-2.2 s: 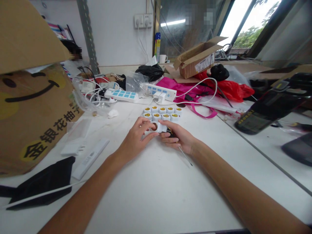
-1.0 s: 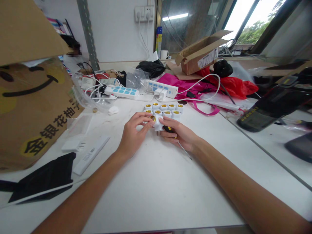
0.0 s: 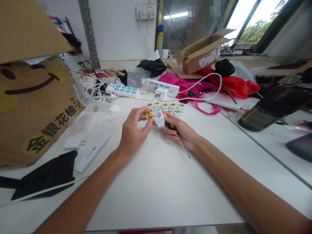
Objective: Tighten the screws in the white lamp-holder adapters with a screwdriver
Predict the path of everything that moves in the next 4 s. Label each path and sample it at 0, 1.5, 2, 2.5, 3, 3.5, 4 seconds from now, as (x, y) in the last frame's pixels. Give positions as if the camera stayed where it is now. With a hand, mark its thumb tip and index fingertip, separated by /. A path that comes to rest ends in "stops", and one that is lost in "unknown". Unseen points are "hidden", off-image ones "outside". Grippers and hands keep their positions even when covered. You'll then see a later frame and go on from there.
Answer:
white lamp-holder adapter body: (159, 120) (160, 126) stops
black and yellow screwdriver: (175, 135) (173, 127) (170, 131) (159, 126) (161, 128) (163, 129) (165, 130)
right hand: (162, 116)/(161, 114) (156, 125)/(155, 117) (155, 127)/(150, 117) (149, 123)/(141, 116) (153, 126)/(143, 119) (151, 123)/(145, 116) (156, 123)/(145, 117)

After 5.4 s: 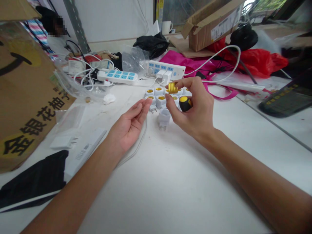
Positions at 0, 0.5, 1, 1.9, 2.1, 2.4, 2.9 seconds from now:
gold threaded socket shell: (172, 88) (176, 87) (201, 70) (180, 88) (175, 91) (174, 93) (170, 104)
black and yellow screwdriver: (186, 105) (189, 104) (204, 98) (192, 112) (191, 115) (192, 114) (193, 120)
left hand: (140, 107)/(141, 98) (140, 111)/(141, 103) (164, 116)/(159, 122) (177, 134)/(169, 138) (187, 147)/(173, 142) (186, 171)/(173, 143) (172, 140)/(169, 130)
right hand: (168, 96)/(171, 88) (167, 94)/(176, 90) (191, 69)/(192, 78) (180, 83)/(182, 92) (177, 86)/(181, 95) (177, 88)/(178, 97) (173, 99)/(170, 106)

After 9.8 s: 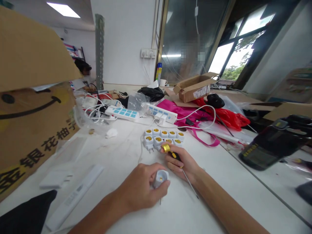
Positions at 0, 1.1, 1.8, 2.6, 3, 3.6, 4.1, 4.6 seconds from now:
white lamp-holder adapter body: (160, 180) (155, 179) (154, 187) (159, 182) (159, 176) (159, 169) (159, 176) (160, 177)
black and yellow screwdriver: (181, 168) (182, 174) (183, 176) (184, 172) stops
left hand: (168, 183)/(168, 179) (158, 173)/(159, 171) (160, 183)/(157, 178) (166, 176)/(163, 170) (166, 186)/(160, 172) (163, 176)/(160, 165) (170, 180)/(160, 168) (166, 185)/(161, 168)
right hand: (165, 148)/(163, 147) (164, 155)/(164, 152) (164, 158)/(164, 152) (164, 153)/(166, 148) (166, 149)/(167, 145) (168, 151)/(166, 146) stops

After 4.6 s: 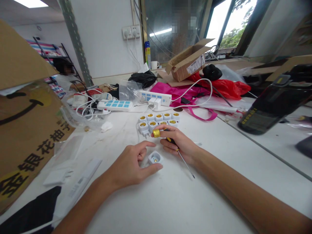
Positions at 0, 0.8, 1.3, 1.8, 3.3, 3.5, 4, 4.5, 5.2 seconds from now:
white lamp-holder adapter body: (155, 160) (149, 153) (147, 151) (146, 148) (153, 151) (153, 151) (152, 156) stops
gold threaded socket shell: (156, 133) (152, 141) (152, 141) (152, 140) (154, 137) (155, 138) (152, 143) (152, 143) (143, 134)
black and yellow screwdriver: (177, 150) (177, 151) (175, 151) (176, 151) (175, 150) (175, 150) (172, 151) (173, 151) (171, 144)
left hand: (160, 166)/(156, 151) (146, 153)/(146, 143) (155, 154)/(150, 144) (152, 152)/(146, 145) (157, 156)/(151, 148) (157, 156)/(151, 147) (154, 149)/(149, 139) (155, 151)/(150, 142) (150, 137)/(145, 138)
right hand: (157, 136)/(156, 130) (152, 141)/(152, 139) (151, 141)/(152, 139) (152, 141)/(152, 138) (152, 139)/(152, 134) (149, 138)/(153, 137) (146, 145)/(150, 143) (147, 145)/(153, 147) (149, 140)/(143, 132)

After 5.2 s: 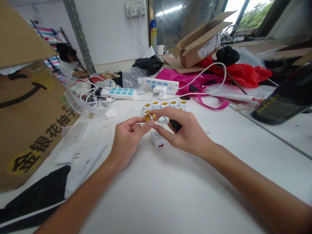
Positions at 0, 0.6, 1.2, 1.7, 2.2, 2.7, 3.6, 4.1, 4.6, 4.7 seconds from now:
white lamp-holder adapter body: (157, 139) (157, 139) (157, 139) (157, 139) (157, 139) (157, 139) (157, 139) (154, 139) (151, 138) (151, 139)
gold threaded socket shell: (149, 118) (155, 122) (157, 123) (154, 123) (151, 122) (157, 124) (160, 118) (153, 132) stops
black and yellow screwdriver: (178, 129) (177, 131) (174, 132) (175, 132) (176, 130) (176, 131) (184, 128) (175, 135) (171, 135) (170, 136)
left hand: (156, 122)/(151, 124) (154, 121)/(148, 126) (158, 123)/(146, 135) (155, 122)/(138, 131) (153, 120)/(139, 129) (157, 125)/(154, 132) (166, 148)/(156, 133) (157, 143)/(152, 138) (156, 142)/(152, 131) (155, 142)/(152, 131)
right hand: (155, 125)/(149, 117) (154, 128)/(153, 120) (153, 130)/(150, 121) (153, 130)/(152, 120) (153, 129)/(154, 120) (153, 131)/(155, 122) (160, 125)/(158, 117) (156, 137)/(148, 133) (155, 139)/(146, 135) (154, 139)/(146, 135)

